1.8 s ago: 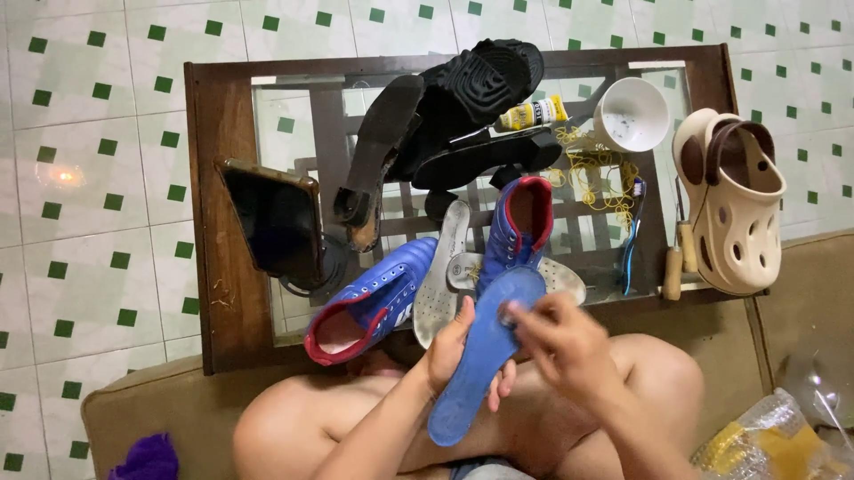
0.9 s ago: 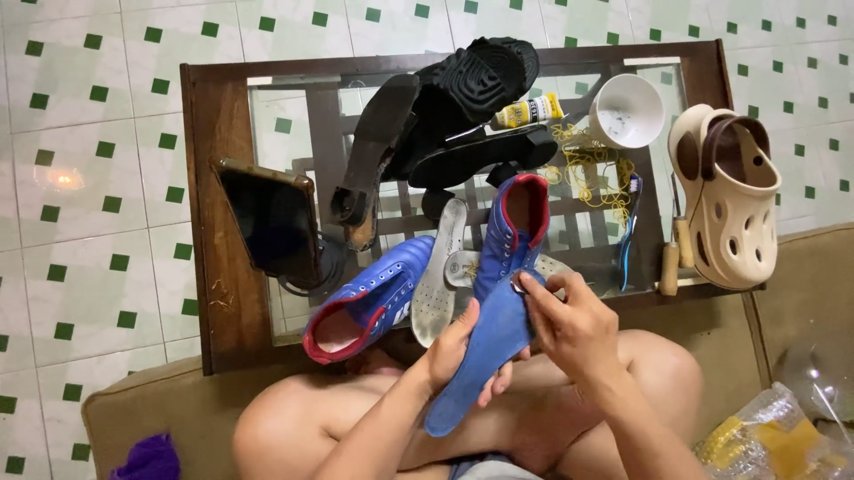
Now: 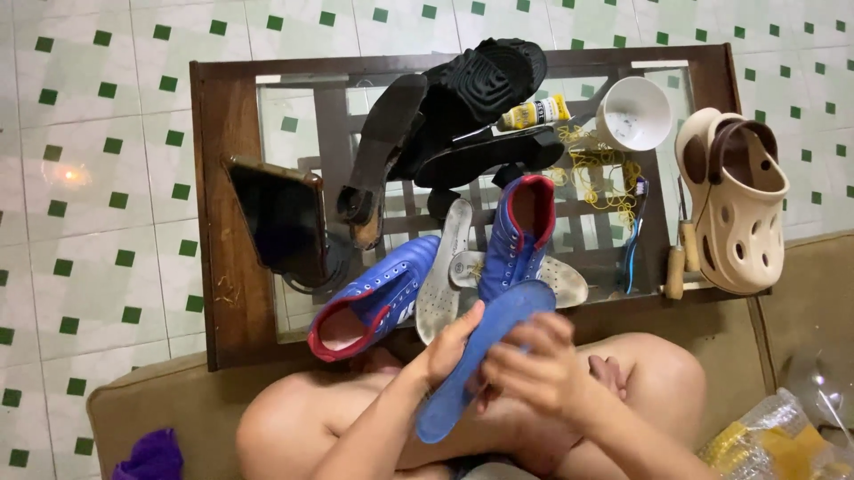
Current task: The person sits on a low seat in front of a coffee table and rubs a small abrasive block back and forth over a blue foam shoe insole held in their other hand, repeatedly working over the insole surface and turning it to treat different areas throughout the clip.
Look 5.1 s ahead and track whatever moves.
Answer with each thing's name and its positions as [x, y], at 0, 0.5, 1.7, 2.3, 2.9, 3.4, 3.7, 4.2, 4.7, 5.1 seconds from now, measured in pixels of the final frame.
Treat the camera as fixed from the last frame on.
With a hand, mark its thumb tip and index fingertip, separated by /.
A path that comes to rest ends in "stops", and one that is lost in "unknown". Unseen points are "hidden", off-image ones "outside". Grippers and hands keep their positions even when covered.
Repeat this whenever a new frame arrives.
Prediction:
blue foam insole: [480, 357] [483, 360] [476, 354] [477, 357] [482, 353] [481, 348] [478, 338] stops
small brown abrasive piece: [539, 300] [514, 315] hidden [503, 343] [542, 331] [572, 321] [587, 306] [584, 300] stops
left hand: [473, 302]/[514, 328] [477, 297]/[525, 340] [476, 302]/[506, 332] [475, 299]/[515, 324] [478, 306]/[502, 328] [470, 296]/[519, 325] [458, 292]/[511, 312] stops
right hand: [489, 358]/[488, 355] [519, 311]/[518, 307] [483, 369]/[481, 367] [504, 337]/[507, 336] [479, 381]/[475, 378] [582, 327]/[579, 318] [589, 319]/[593, 308] [585, 314]/[591, 301] stops

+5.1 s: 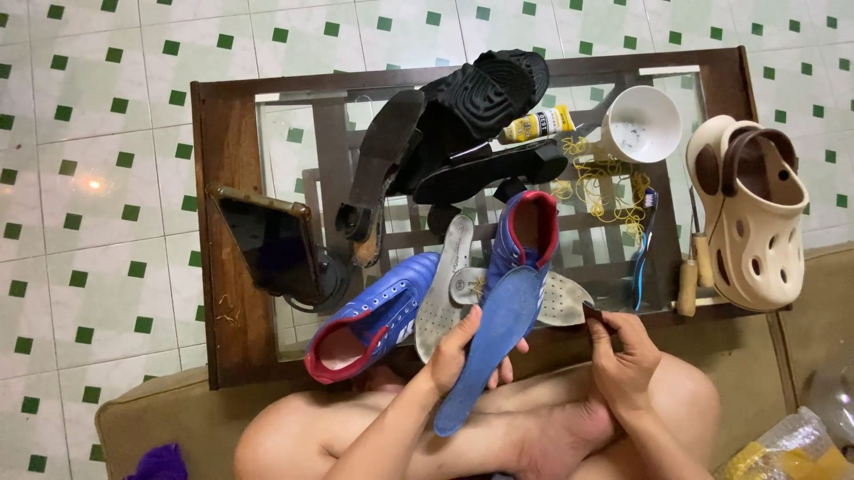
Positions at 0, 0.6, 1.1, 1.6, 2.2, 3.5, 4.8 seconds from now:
blue foam insole: [488, 348] [490, 349] [491, 350] [491, 351] [490, 355] [480, 373] [482, 383]
small brown abrasive piece: [591, 312] [590, 313] [590, 312] [591, 312] [592, 311] [459, 390] [523, 313]
left hand: [470, 304]/[518, 321] [472, 306]/[518, 325] [476, 309]/[519, 334] [479, 310]/[520, 343] [479, 311]/[519, 345] [473, 311]/[502, 340] [476, 314]/[520, 345]
right hand: [594, 328]/[598, 313] [593, 326]/[597, 312] [592, 326]/[598, 312] [593, 325]/[599, 311] [594, 324]/[599, 313] [472, 387]/[468, 378] [539, 305]/[524, 306]

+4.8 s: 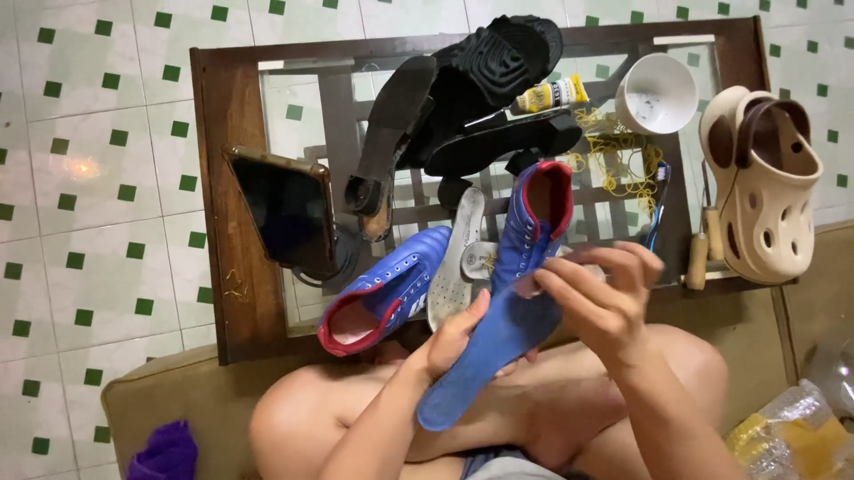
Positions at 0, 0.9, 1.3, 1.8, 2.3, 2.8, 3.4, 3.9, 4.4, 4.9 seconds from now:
blue foam insole: [488, 353] [488, 336] [489, 335] [492, 334] [490, 342] [493, 342] [485, 330] [480, 326] [483, 324] [502, 322]
small brown abrasive piece: [530, 284] [521, 318] [515, 336] [514, 331] [532, 303] [549, 269] [611, 271] [579, 258] [567, 256] [569, 257]
left hand: [482, 285]/[526, 316] [472, 283]/[513, 315] [470, 285]/[502, 321] [472, 284]/[502, 317] [478, 292]/[523, 316] [480, 294]/[528, 325] [456, 270]/[518, 299] [448, 268]/[509, 293] [451, 268]/[509, 292] [454, 288]/[504, 283]
right hand: [547, 275]/[530, 277] [528, 297]/[529, 301] [509, 324]/[524, 315] [513, 333]/[502, 336] [520, 298]/[519, 301] [555, 257]/[550, 263] [624, 272]/[610, 274] [587, 263]/[584, 262] [570, 267]/[568, 259] [574, 274]/[568, 254]

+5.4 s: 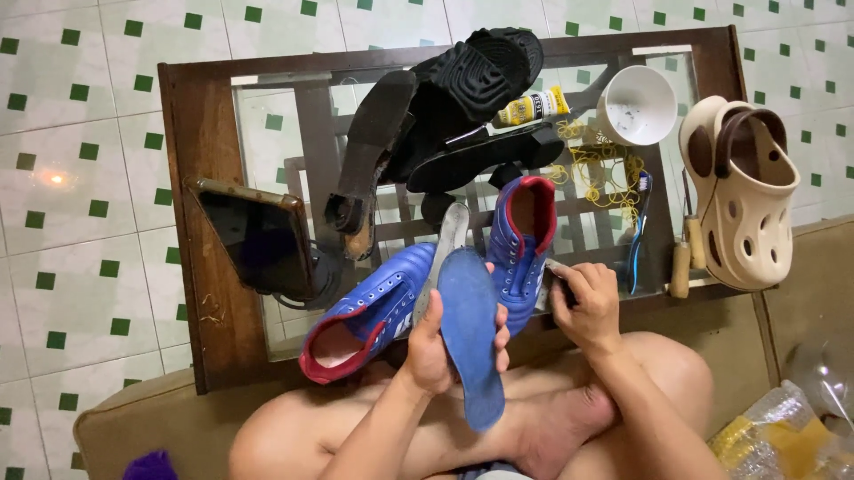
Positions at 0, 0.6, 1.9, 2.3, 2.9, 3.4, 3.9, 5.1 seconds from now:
blue foam insole: [472, 336] [467, 338] [470, 360] [467, 362] [469, 363] [479, 366] [470, 363] [470, 366]
small brown abrasive piece: [554, 267] [565, 264] [506, 293] [488, 310] [485, 316] [527, 266] [503, 302] [532, 293]
left hand: [430, 288]/[489, 268] [435, 278]/[503, 305] [454, 302]/[509, 300] [457, 304]/[509, 301] [459, 301]/[513, 314] [463, 303]/[522, 313] [459, 302]/[513, 308] [456, 302]/[517, 321]
right hand: [558, 285]/[553, 268] [567, 272]/[567, 267] [515, 278]/[517, 275] [502, 294]/[499, 291] [492, 295]/[497, 292] [537, 266]/[527, 266] [514, 293]/[511, 289] [539, 282]/[534, 282]

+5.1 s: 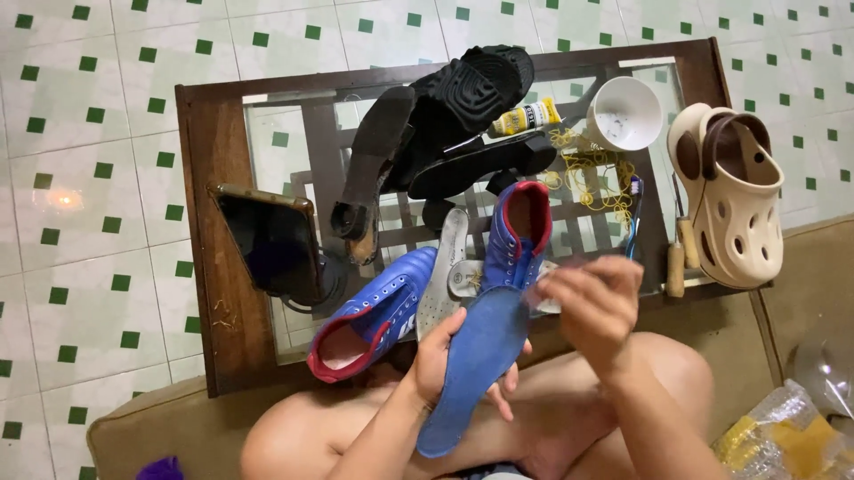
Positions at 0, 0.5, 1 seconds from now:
small brown abrasive piece: [534, 295] [500, 322] [527, 289]
right hand: [541, 284]/[536, 284] [510, 315]/[510, 298] [535, 283]/[530, 280]

